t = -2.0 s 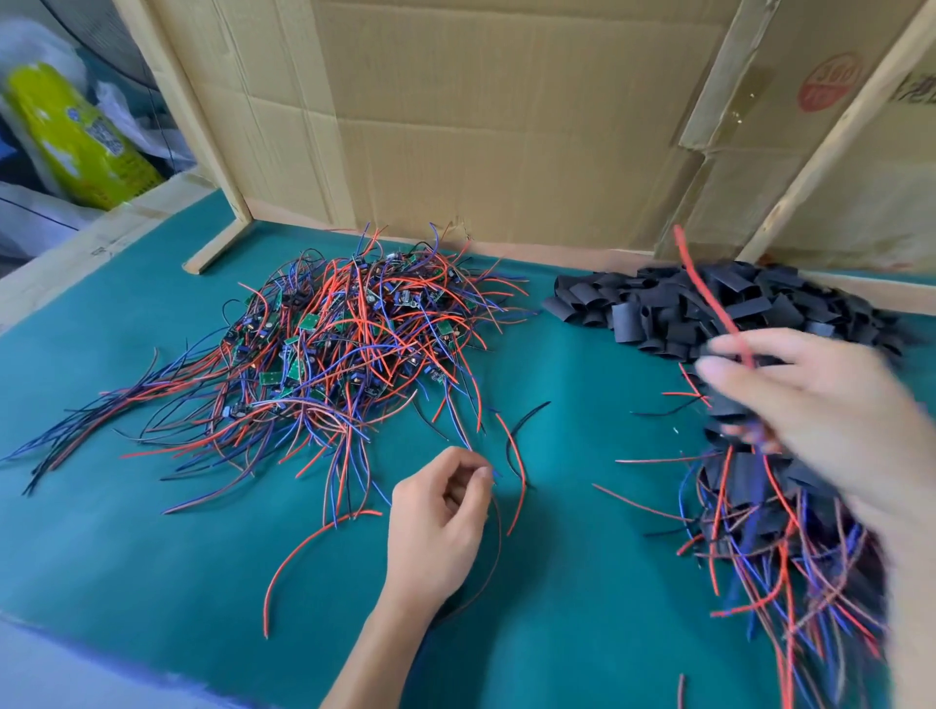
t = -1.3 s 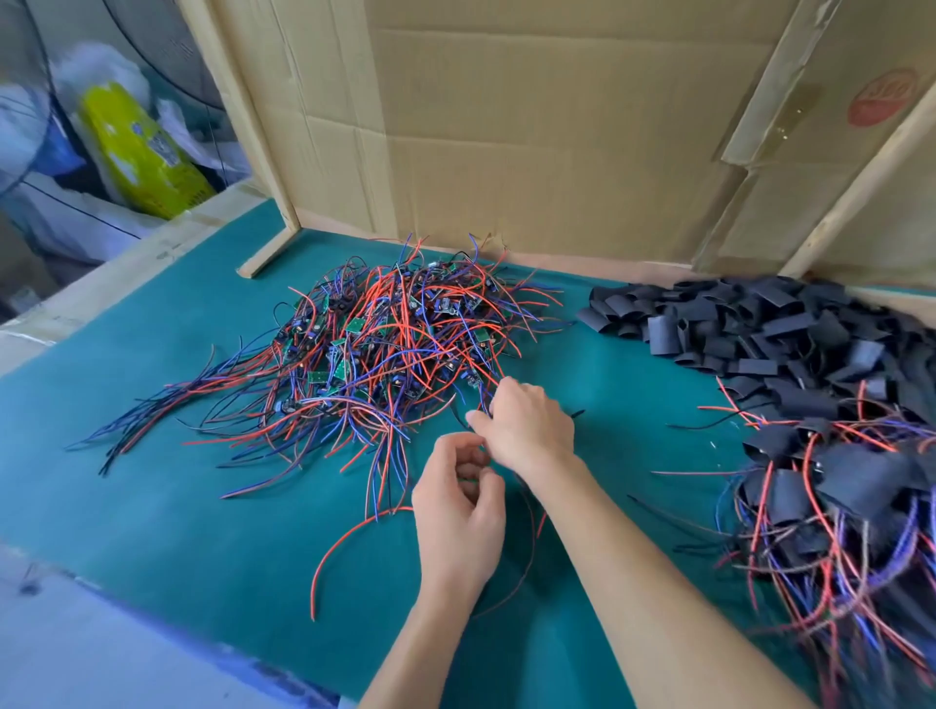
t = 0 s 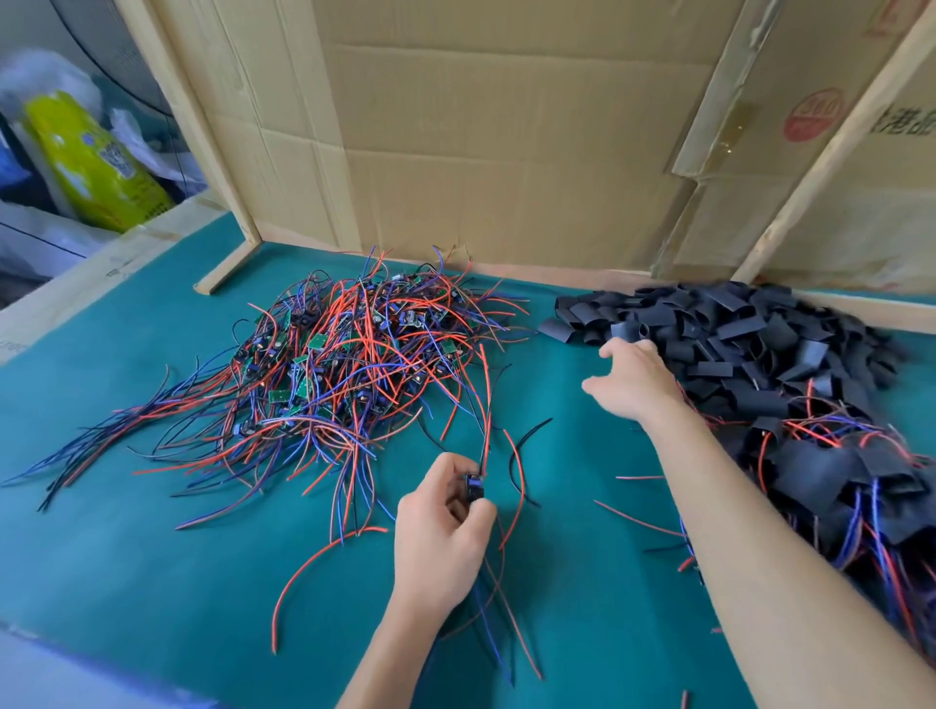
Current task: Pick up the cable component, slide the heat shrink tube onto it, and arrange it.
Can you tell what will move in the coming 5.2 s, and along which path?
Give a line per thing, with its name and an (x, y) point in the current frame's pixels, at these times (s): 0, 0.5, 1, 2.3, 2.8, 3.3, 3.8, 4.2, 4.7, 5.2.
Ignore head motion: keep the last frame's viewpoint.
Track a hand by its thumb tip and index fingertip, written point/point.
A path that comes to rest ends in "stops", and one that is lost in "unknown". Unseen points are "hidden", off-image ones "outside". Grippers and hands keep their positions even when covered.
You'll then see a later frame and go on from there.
black heat shrink tube: (626, 333) (616, 364) (525, 433) (582, 394) (596, 401) (589, 404) (606, 395) (599, 400) (605, 403) (623, 403)
left hand: (479, 511)/(483, 483) (482, 506)/(491, 480) (479, 497)/(487, 477) (475, 483)/(480, 493) (476, 483)/(480, 494) (489, 494)/(498, 496) (492, 493)/(504, 493) (492, 498)/(503, 498) (490, 495)/(502, 497) (475, 486)/(490, 486)
right hand: (592, 380)/(603, 359) (609, 372)/(615, 353) (527, 450)/(536, 434) (593, 394)/(590, 399) (614, 391)/(630, 403) (609, 392)/(625, 405) (633, 378)/(649, 396) (620, 382)/(645, 392) (621, 382)/(649, 386) (642, 385)/(662, 391)

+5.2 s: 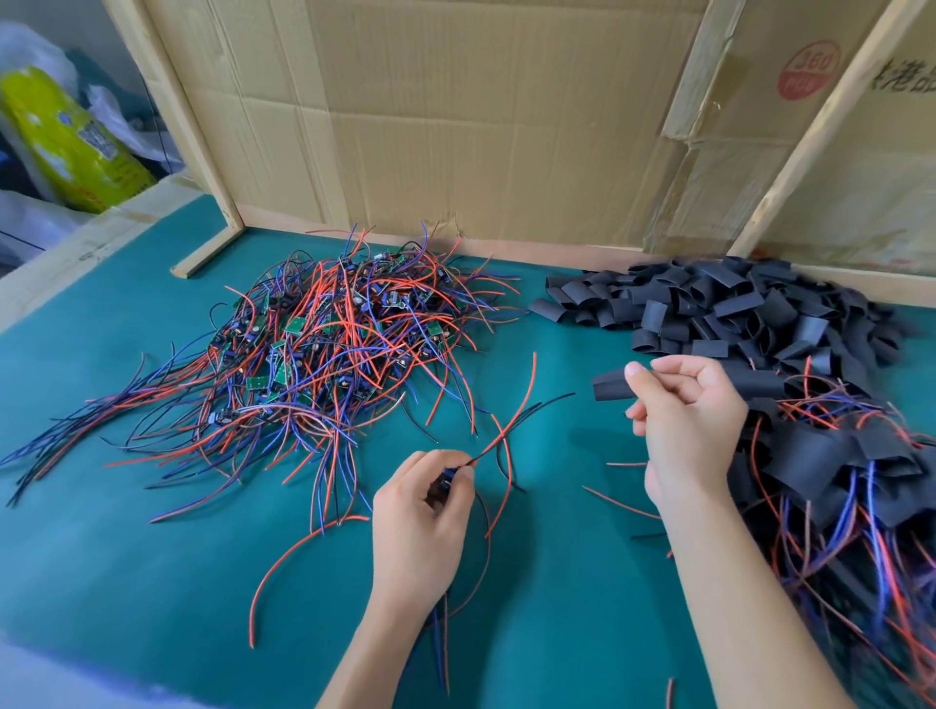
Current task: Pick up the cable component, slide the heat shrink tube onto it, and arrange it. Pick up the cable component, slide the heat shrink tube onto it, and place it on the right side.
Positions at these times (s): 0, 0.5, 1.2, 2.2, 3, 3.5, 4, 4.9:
small circuit board with coloured wires: (445, 479) (455, 486) (453, 486) (448, 482) (456, 476) (476, 468) stops
black heat shrink tube: (614, 384) (584, 382) (579, 392) (577, 401) (479, 444) (495, 435) (504, 423) (491, 435)
left hand: (461, 472)/(476, 472) (475, 478)/(486, 478) (469, 479)/(483, 478) (467, 476)/(478, 476) (470, 476)/(450, 444) (466, 488)/(470, 457) stops
right hand: (634, 366)/(654, 371) (605, 373)/(621, 382) (596, 371)/(624, 361) (590, 371)/(616, 377) (464, 425)/(493, 405) (492, 432)/(492, 411) (498, 428)/(495, 391) (487, 422)/(491, 414)

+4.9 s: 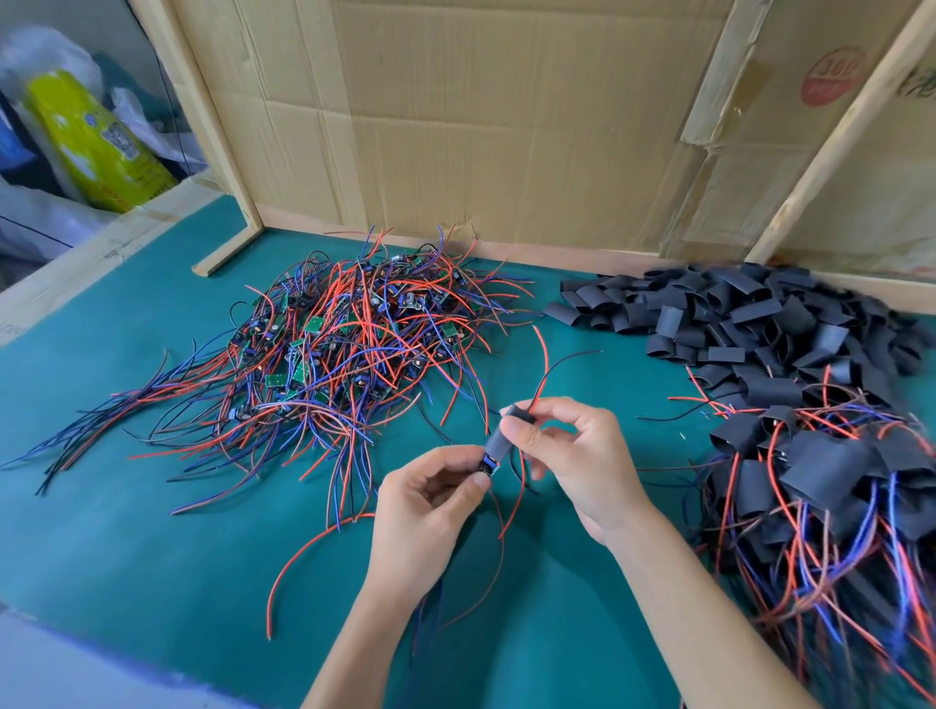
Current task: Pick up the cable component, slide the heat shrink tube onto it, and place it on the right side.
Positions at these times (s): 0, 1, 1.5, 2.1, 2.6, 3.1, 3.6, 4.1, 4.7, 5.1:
small circuit board with coloured wires: (488, 463) (478, 459) (803, 381) hidden hidden hidden hidden hidden hidden hidden
black heat shrink tube: (506, 437) (484, 450) (803, 372) hidden hidden hidden hidden hidden hidden hidden
small circuit board with coloured wires: hidden hidden hidden hidden hidden (422, 387) (475, 430) (519, 421) (621, 409) (614, 411)
left hand: (483, 481)/(488, 463) (470, 468)/(473, 470) (526, 520)/(520, 494) (469, 502)/(500, 492) (464, 495)/(494, 488) (476, 473)/(490, 456) (478, 421)/(487, 431) (557, 506)/(572, 501) (449, 540)/(473, 534) (452, 615)/(417, 608)
right hand: (503, 424)/(507, 417) (482, 440)/(467, 422) (778, 366)/(730, 344) (441, 368)/(429, 360) (482, 334)/(476, 343) (532, 440)/(513, 438) (533, 456)/(520, 452) (531, 424)/(513, 422) (619, 396)/(597, 402) (610, 398)/(593, 404)

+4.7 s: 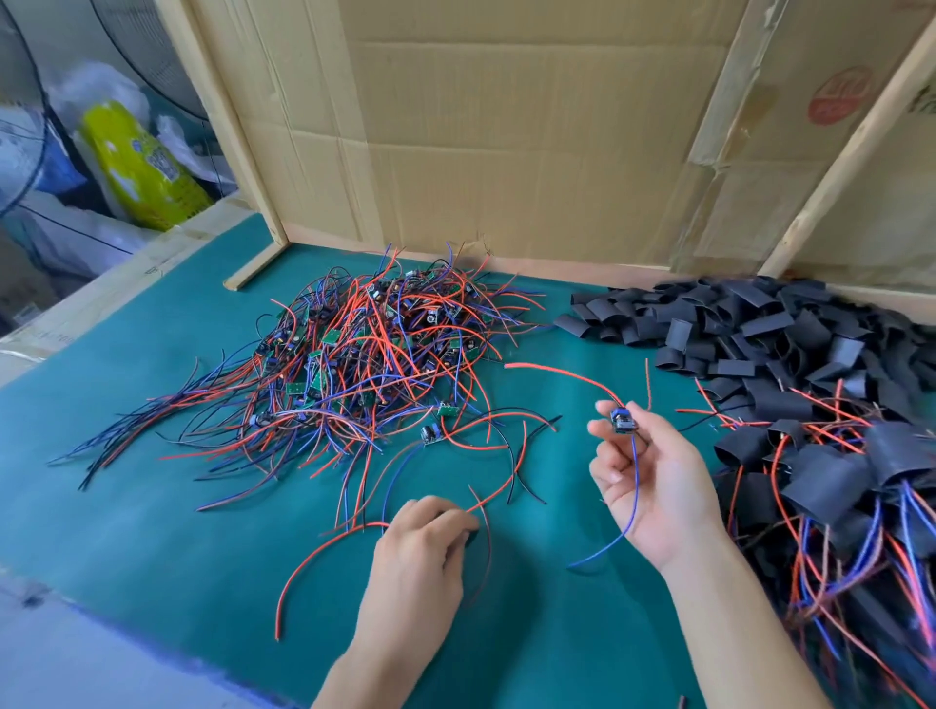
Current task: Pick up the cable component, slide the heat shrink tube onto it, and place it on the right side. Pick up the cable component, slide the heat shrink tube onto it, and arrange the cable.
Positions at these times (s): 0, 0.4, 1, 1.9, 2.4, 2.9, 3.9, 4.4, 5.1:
small circuit board with coloured wires: (622, 420) (615, 422) (590, 434) (465, 483) (467, 489) (460, 488) (461, 518) (471, 544) (469, 544)
black heat shrink tube: hidden hidden hidden hidden hidden (617, 353) (573, 405) (598, 393) (572, 406)
left hand: (454, 545)/(477, 539) (452, 614)/(419, 607) (457, 542)/(443, 558) (474, 452)/(491, 448) (480, 459)/(506, 439) (479, 453)/(502, 445) (499, 483)/(484, 499) (509, 513)/(502, 530) (508, 516)/(503, 532)
right hand: (621, 407)/(598, 412) (612, 409)/(593, 414) (586, 422)/(565, 427) (557, 638)/(486, 571) (649, 363)/(672, 351) (634, 344)/(621, 342) (573, 410)/(579, 388) (605, 394)/(609, 381) (579, 410)/(582, 392)

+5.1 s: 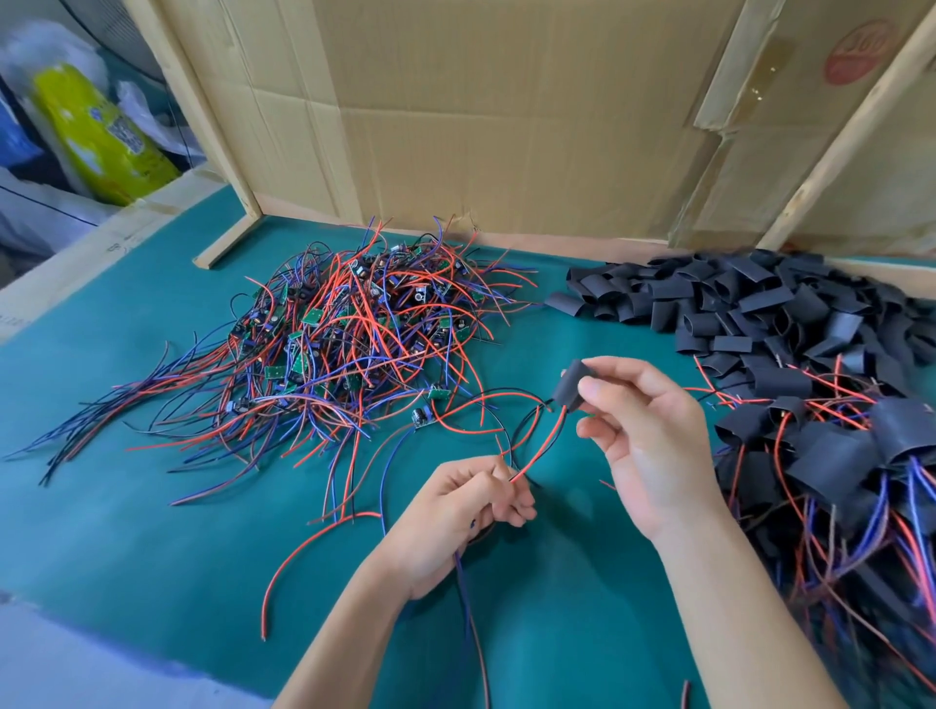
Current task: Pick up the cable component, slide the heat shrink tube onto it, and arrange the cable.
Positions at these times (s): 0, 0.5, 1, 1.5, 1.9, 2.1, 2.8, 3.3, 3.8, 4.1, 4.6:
small circuit board with coloured wires: (465, 532) (488, 519) (514, 461) (510, 455) (516, 459) (510, 459) (647, 396) hidden hidden hidden hidden
black heat shrink tube: (572, 386) (519, 445) (560, 413) (529, 434) (523, 446) (511, 452) (646, 389) hidden hidden hidden hidden
small circuit board with coloured wires: (437, 395) (437, 395) (437, 395) (437, 395) (437, 395) (437, 395) (437, 395) (437, 395) (489, 367) (507, 433) (507, 465)
left hand: (505, 503)/(501, 519) (514, 468)/(537, 485) (509, 474)/(523, 465) (518, 472)/(503, 473) (519, 471)/(509, 477) (517, 472)/(515, 482) (515, 457)/(511, 477) (503, 472)/(505, 469) (488, 448)/(507, 452) (461, 419)/(520, 439) (507, 465)/(524, 449)
right hand: (579, 390)/(584, 372) (527, 443)/(520, 414) (560, 407)/(567, 391) (534, 420)/(537, 417) (518, 431)/(532, 433) (502, 441)/(515, 440) (618, 395)/(629, 377) (479, 385)/(456, 374) (496, 378)/(485, 364) (519, 452)/(502, 424) (570, 404)/(550, 387)

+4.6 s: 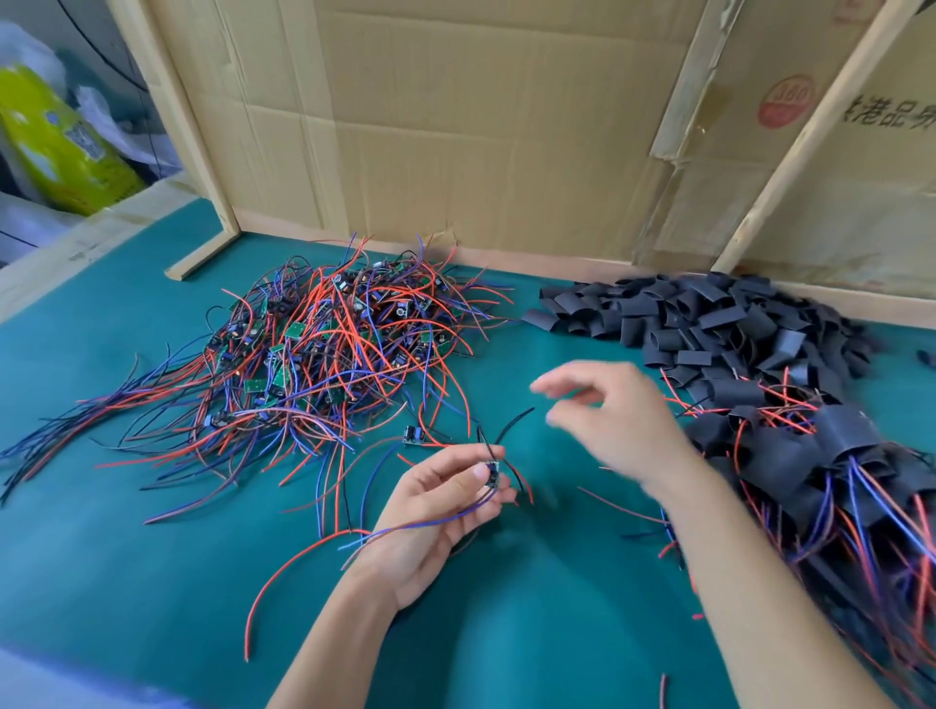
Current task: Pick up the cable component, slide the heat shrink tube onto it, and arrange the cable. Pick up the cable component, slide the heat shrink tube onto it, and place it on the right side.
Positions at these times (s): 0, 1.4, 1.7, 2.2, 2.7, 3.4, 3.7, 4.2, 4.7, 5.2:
small circuit board with coloured wires: (490, 474) (480, 492) (482, 492) (486, 501) (487, 480) (503, 477) (497, 473) (487, 470) (492, 462) hidden
black heat shrink tube: hidden (589, 404) (574, 407) (533, 416) (513, 443) (513, 463) (503, 463) (490, 464) (494, 456) hidden
left hand: (490, 473)/(506, 458) (484, 473)/(497, 459) (482, 473)/(496, 459) (488, 477)/(497, 472) (493, 481)/(493, 461) (493, 484)/(503, 459) (490, 480)/(496, 470) (486, 469)/(486, 484) (500, 463)/(495, 487) (489, 481)/(491, 480)
right hand: (549, 414)/(530, 398) (604, 390)/(605, 392) (584, 393)/(583, 399) (548, 403)/(539, 405) (517, 427)/(522, 421) (510, 434)/(518, 441) (495, 439)/(507, 450) (482, 438)/(491, 466) (476, 443)/(487, 464) (730, 404)/(737, 427)

